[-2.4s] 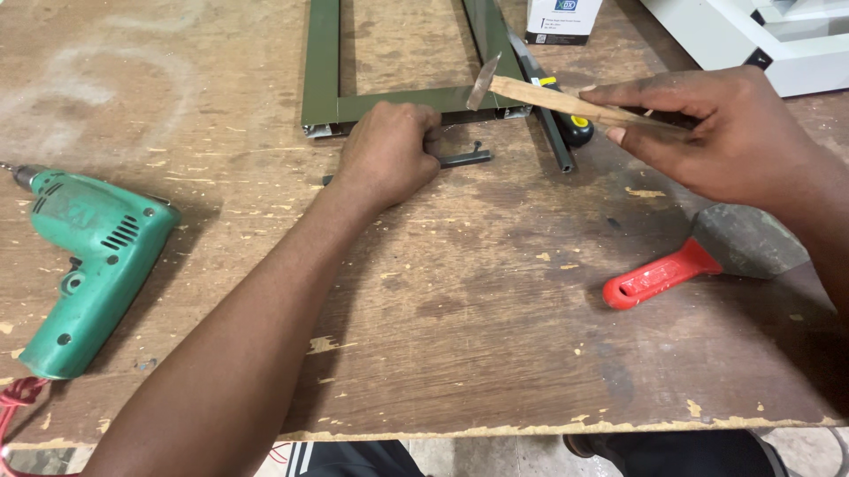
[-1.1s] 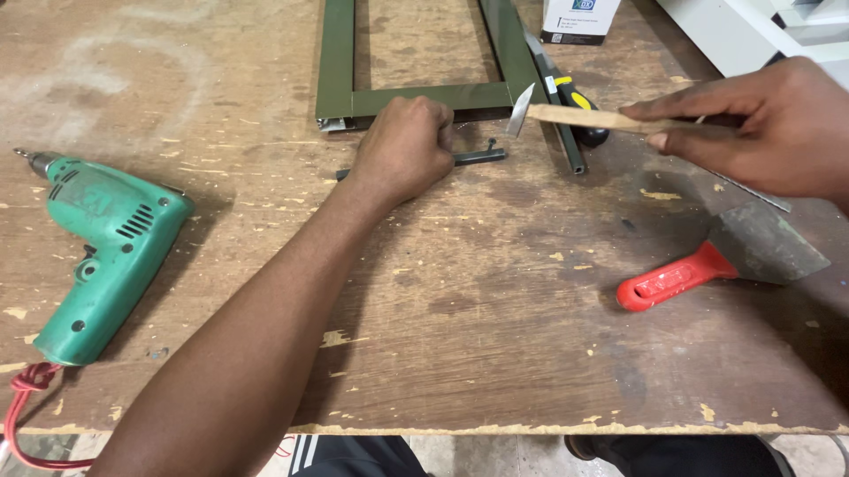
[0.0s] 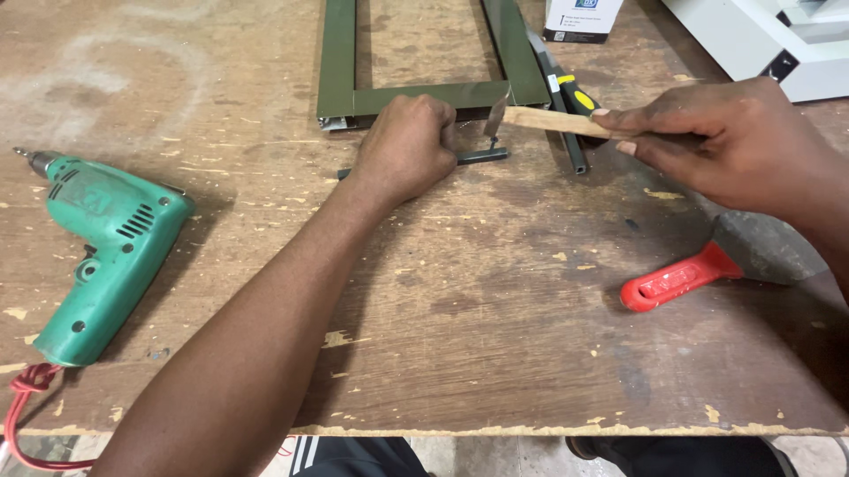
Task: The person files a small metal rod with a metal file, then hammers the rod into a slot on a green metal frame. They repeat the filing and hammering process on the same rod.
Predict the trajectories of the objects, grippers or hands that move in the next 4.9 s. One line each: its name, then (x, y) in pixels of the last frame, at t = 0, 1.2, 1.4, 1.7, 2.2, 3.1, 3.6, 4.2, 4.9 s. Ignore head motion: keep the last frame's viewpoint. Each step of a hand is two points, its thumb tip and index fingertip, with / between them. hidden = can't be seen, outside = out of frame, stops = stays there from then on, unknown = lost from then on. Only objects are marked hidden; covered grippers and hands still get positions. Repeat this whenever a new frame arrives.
small wooden-handled hammer: (584, 126) (585, 127) (616, 74) (613, 81) (604, 100) (627, 88) (630, 75) (625, 78) (595, 120)
right hand: (635, 153)/(614, 123) (635, 150)/(613, 121) (661, 123)/(640, 90) (663, 121)/(647, 86) (649, 135)/(631, 109) (652, 124)/(644, 91) (657, 110)/(645, 79) (654, 111)/(643, 87) (647, 133)/(628, 106)

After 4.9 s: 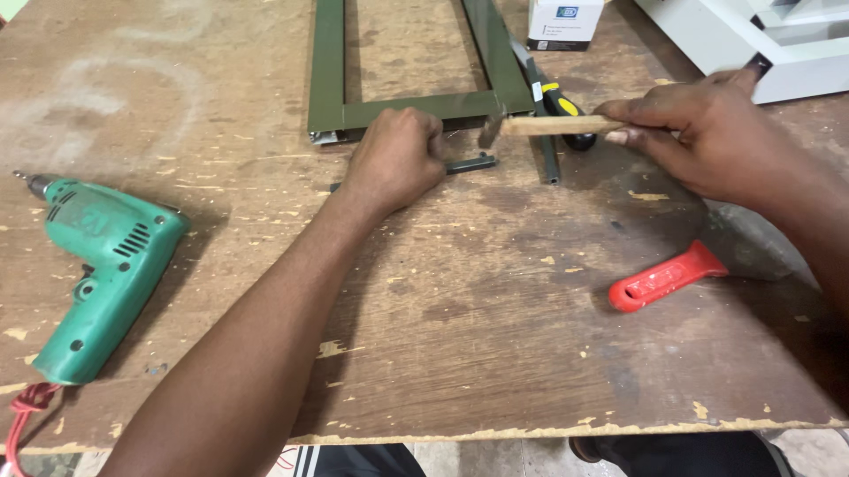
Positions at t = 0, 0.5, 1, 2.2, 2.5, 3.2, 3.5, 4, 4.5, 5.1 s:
small wooden-handled hammer: (581, 125) (619, 69) (651, 62) (599, 81) (593, 90) (572, 136) (575, 125) (580, 122) (582, 122) (594, 101)
right hand: (632, 136)/(613, 111) (655, 91)/(661, 55) (676, 89)/(696, 65) (639, 112)/(622, 82) (631, 120)/(615, 95) (628, 148)/(606, 133) (627, 144)/(607, 114) (633, 137)/(614, 113) (630, 140)/(613, 110) (629, 136)/(617, 106)

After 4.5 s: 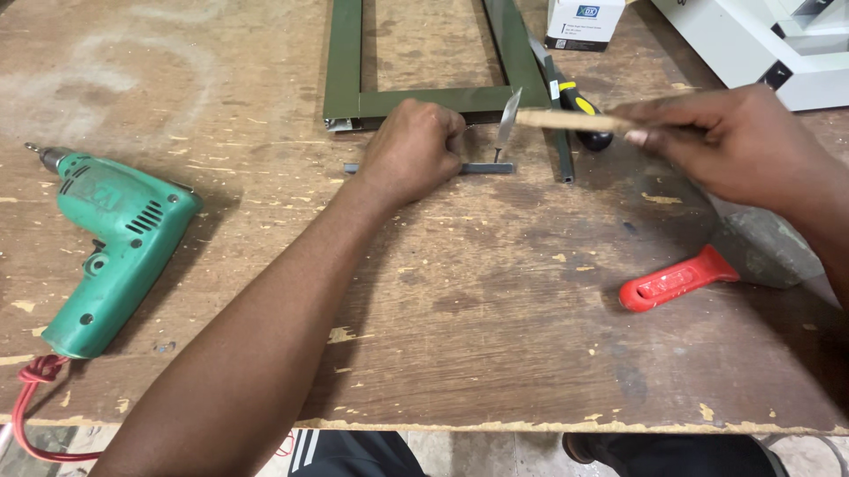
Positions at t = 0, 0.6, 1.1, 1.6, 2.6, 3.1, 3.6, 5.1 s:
small wooden-handled hammer: (596, 123) (609, 102) (597, 116) (592, 134) (642, 54) (601, 101) (599, 124) (595, 102)
right hand: (643, 143)/(628, 112) (643, 139)/(632, 109) (640, 135)/(628, 107) (640, 151)/(623, 126) (676, 88)/(672, 54) (646, 134)/(630, 121) (656, 137)/(635, 120) (651, 134)/(633, 114)

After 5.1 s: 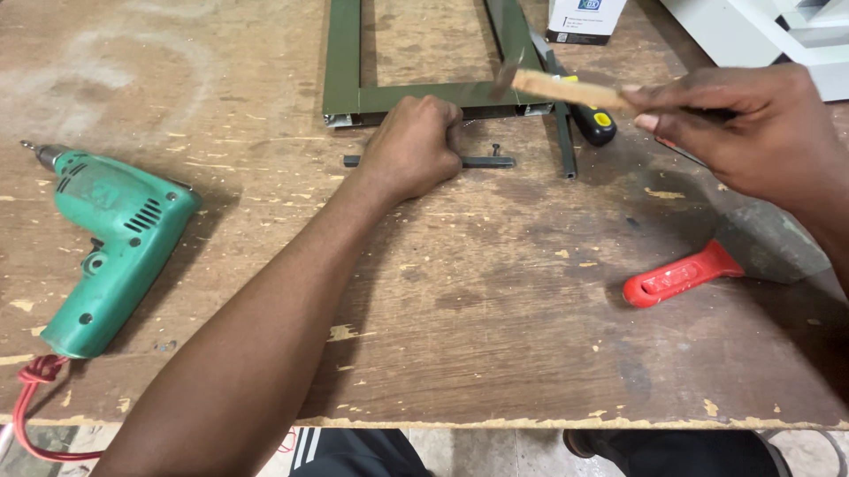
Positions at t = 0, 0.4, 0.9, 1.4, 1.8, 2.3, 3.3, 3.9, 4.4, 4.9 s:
small wooden-handled hammer: (597, 97) (587, 130) (603, 95) (609, 99) (609, 91) (621, 80) (590, 185) (612, 165) (616, 146) (601, 149)
dark metal rod with a screw: (468, 162) (468, 161) (469, 161) (467, 162) (465, 155) (466, 150) (490, 149) stops
left hand: (438, 157)/(449, 158) (438, 158)/(451, 159) (440, 158)/(449, 158) (444, 150)/(449, 154) (441, 152)/(453, 143) (427, 132)/(439, 132) (463, 144)/(468, 139) (466, 143)/(469, 135) (461, 140)/(468, 134) (467, 148)/(471, 140)
right hand: (653, 128)/(635, 109) (642, 139)/(623, 121) (660, 127)/(640, 113) (663, 116)/(645, 97) (650, 111)/(642, 80) (663, 106)/(663, 66) (625, 238)/(609, 174) (635, 227)/(624, 178) (631, 240)/(629, 193) (622, 234)/(613, 178)

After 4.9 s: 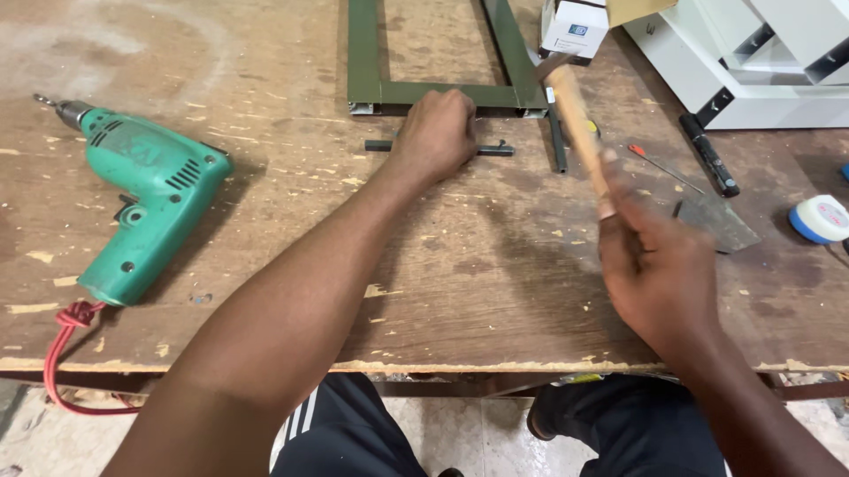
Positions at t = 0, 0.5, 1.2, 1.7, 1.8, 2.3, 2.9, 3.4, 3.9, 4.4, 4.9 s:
small wooden-handled hammer: (588, 151) (559, 184) (656, 50) (629, 71) (629, 71) (647, 75) (628, 80) (625, 84) (624, 80) (593, 83) (588, 89)
dark metal rod with a screw: (482, 150) (482, 150) (481, 151) (460, 150) (459, 150) (465, 151) (473, 151) stops
left hand: (463, 146)/(467, 139) (457, 139)/(464, 140) (458, 126)/(474, 104) (440, 154)/(484, 87) (435, 154)/(483, 80) (439, 128)/(470, 106) (465, 143)/(489, 124) (470, 154)/(483, 144) (467, 148)/(479, 144) stops
right hand: (601, 223)/(596, 176) (593, 225)/(589, 179) (661, 81)/(677, 57) (636, 104)/(651, 94) (635, 103)/(648, 92) (649, 99)/(668, 97) (633, 109)/(660, 112) (630, 111)/(659, 116) (627, 107)/(656, 109) (612, 116)/(629, 113) (613, 123)/(624, 127)

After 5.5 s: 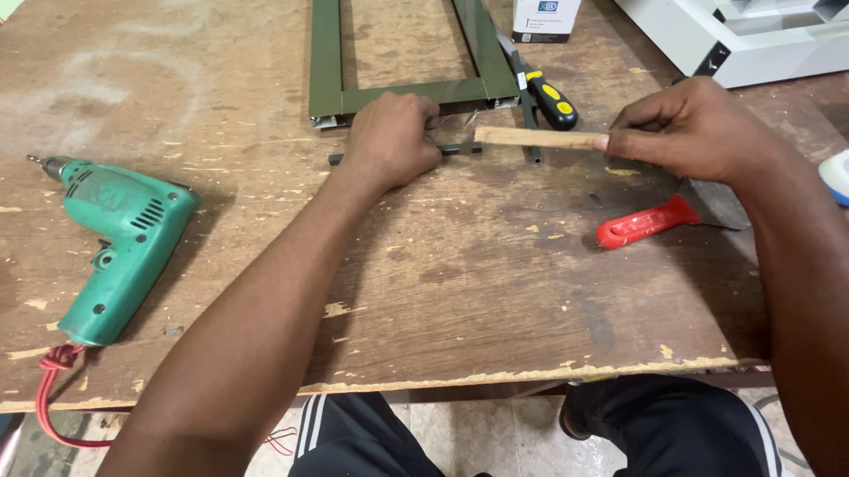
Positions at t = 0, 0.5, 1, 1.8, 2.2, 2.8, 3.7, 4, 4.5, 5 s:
small wooden-handled hammer: (557, 139) (558, 132) (570, 129) (568, 129) (564, 135) (570, 105) (566, 97) (562, 106) (557, 123) (560, 116)
left hand: (420, 149)/(424, 143) (417, 140)/(423, 140) (418, 145)/(421, 146) (417, 146)/(423, 143) (425, 147)/(427, 142) (419, 125)/(424, 113) (418, 127)/(433, 127) stops
right hand: (607, 148)/(616, 148) (610, 140)/(609, 138) (611, 141)/(595, 133) (609, 132)/(604, 126) (610, 135)/(603, 131) (615, 114)/(604, 100) (621, 120)/(625, 102) (619, 124)/(616, 113) (611, 139)/(612, 118) (620, 126)/(621, 115)

